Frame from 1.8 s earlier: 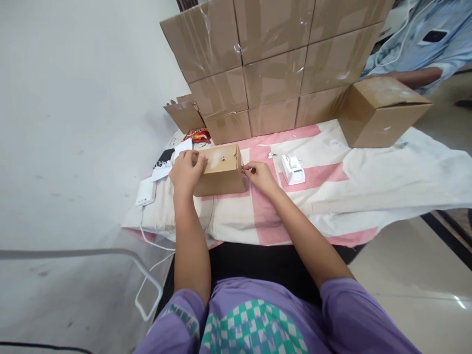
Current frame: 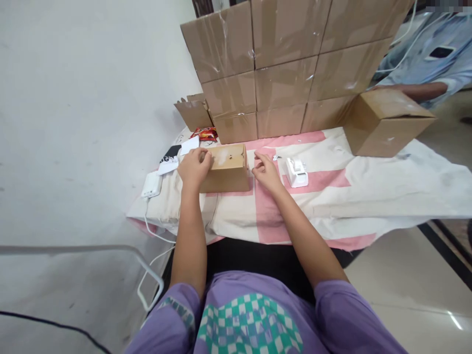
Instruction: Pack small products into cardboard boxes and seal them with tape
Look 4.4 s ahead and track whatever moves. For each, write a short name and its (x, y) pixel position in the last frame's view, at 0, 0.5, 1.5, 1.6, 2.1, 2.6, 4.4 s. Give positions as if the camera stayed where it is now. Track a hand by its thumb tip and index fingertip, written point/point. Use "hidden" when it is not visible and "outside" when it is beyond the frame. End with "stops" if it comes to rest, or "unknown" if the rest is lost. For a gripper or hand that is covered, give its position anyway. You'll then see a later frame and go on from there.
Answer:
small sealed cardboard box: (225, 168) (221, 171) (405, 161) (406, 164) (391, 166) (389, 166) hidden
left hand: (208, 153)/(209, 153) (190, 160)/(189, 149) (213, 187)/(210, 181) stops
right hand: (253, 171)/(251, 155) (239, 191)/(254, 146) (388, 180)/outside (404, 158)/outside (371, 120)/(408, 110) (372, 118)/(406, 109) unknown

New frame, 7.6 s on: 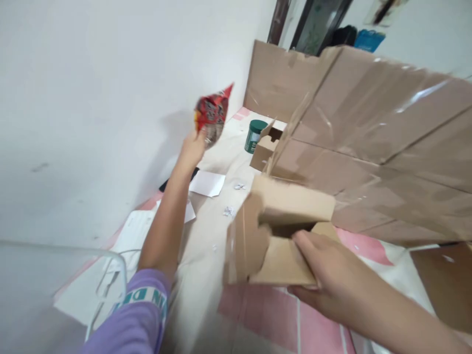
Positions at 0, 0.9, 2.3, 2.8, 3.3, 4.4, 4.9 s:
long cardboard box with flaps: (279, 236) outside outside outside outside outside (304, 344)
red snack bag: (212, 116) (333, 353) (301, 333) outside outside outside outside
left hand: (210, 128)/(208, 128) (302, 313)/(283, 312) (287, 319)/(285, 295) outside/(316, 317) outside/(302, 327) outside/(319, 325) (267, 335)/(268, 334)
right hand: (289, 276)/(300, 262) outside unknown

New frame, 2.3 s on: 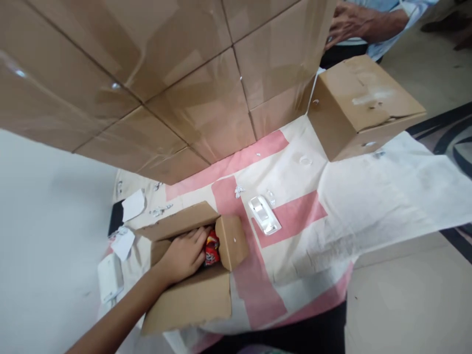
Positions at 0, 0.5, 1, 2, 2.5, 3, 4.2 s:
long cardboard box with flaps: (193, 267) (193, 267) (193, 267) (174, 295) (187, 267) (186, 263) (180, 243)
red snack bag: (209, 249) (204, 251) (203, 256) (205, 261) (190, 266) stops
left hand: (203, 247)/(210, 231) (201, 273)/(214, 234) (191, 266)/(201, 248) (197, 268)/(208, 239) (150, 277)/(163, 272) (156, 287)/(162, 278) (189, 263)/(188, 247)

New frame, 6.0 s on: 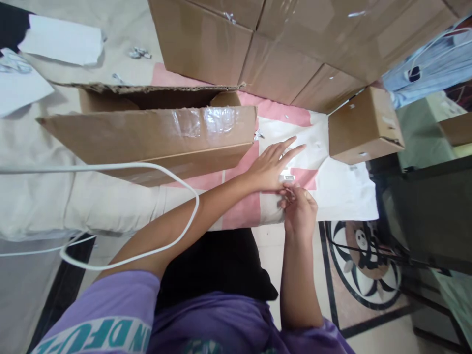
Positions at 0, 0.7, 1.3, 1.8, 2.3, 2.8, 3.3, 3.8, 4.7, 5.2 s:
long cardboard box with flaps: (155, 136) (155, 136) (155, 136) (155, 136) (155, 136) (155, 136) (155, 136) (155, 136) (184, 133) (192, 136)
strip of clear tape: hidden hidden hidden hidden hidden hidden (295, 195) (301, 197) (232, 74) (241, 99)
left hand: (286, 180)/(304, 147) (286, 177)/(306, 152) (285, 177)/(305, 152) (286, 182)/(303, 153) (287, 181)/(305, 156) (286, 188)/(303, 157) (293, 192)/(292, 183) (297, 184)/(298, 185) (233, 73)/(206, 106) (228, 104)/(197, 78)
right hand: (293, 184)/(296, 202) (284, 184)/(294, 201) (285, 186)/(292, 202) (291, 189)/(294, 208) (284, 188)/(291, 203) (284, 189)/(291, 206) (293, 195)/(290, 214) (291, 194)/(290, 195) (237, 125)/(251, 73) (238, 126)/(250, 75)

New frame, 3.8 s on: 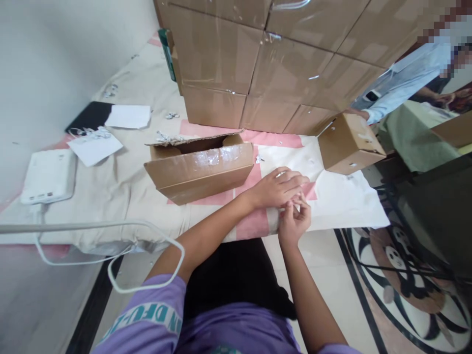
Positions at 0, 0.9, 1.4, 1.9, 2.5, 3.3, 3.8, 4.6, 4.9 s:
long cardboard box with flaps: (201, 167) (201, 167) (203, 169) (202, 168) (201, 169) (202, 166) (205, 166) (201, 157) (184, 138)
small white sticker: (260, 159) (260, 159) (260, 159) (260, 159) (260, 159) (260, 159) (260, 159) (255, 148) (253, 144)
strip of clear tape: (297, 201) (236, 132) (242, 141) (244, 140) (241, 145) stops
left hand: (294, 192)/(297, 194) (236, 128)/(221, 145) (234, 143)/(215, 130) (236, 144)/(220, 144) (230, 147)/(218, 139) (222, 134)/(218, 143) (226, 138)/(222, 144) (221, 126)/(217, 136) (229, 116)/(231, 109)
right hand: (290, 201)/(291, 203) (241, 153)/(247, 123) (242, 154)/(246, 124) (241, 154)/(247, 126) (241, 153)/(245, 125) (243, 160)/(245, 170) (250, 156)/(246, 167) (259, 145)/(257, 143) (256, 145)/(257, 144)

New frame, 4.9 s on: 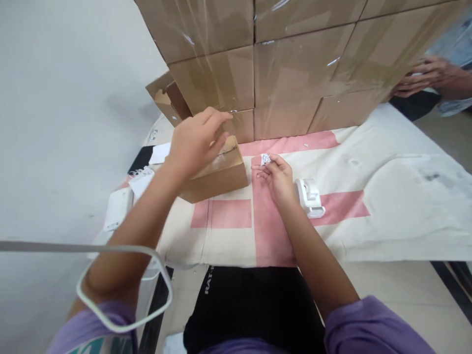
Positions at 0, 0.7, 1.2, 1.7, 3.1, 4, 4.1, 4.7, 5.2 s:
small white sticker: (265, 159) (258, 169) (256, 173) (259, 167) (253, 173) stops
left hand: (227, 143)/(230, 134) (254, 174)/(257, 180) (250, 175)/(256, 179) (253, 176)/(253, 173) (250, 175)/(254, 179) stops
right hand: (266, 162)/(269, 159) (262, 169)/(261, 171) (255, 175)/(253, 172) (259, 168)/(260, 169) (252, 177)/(253, 175) stops

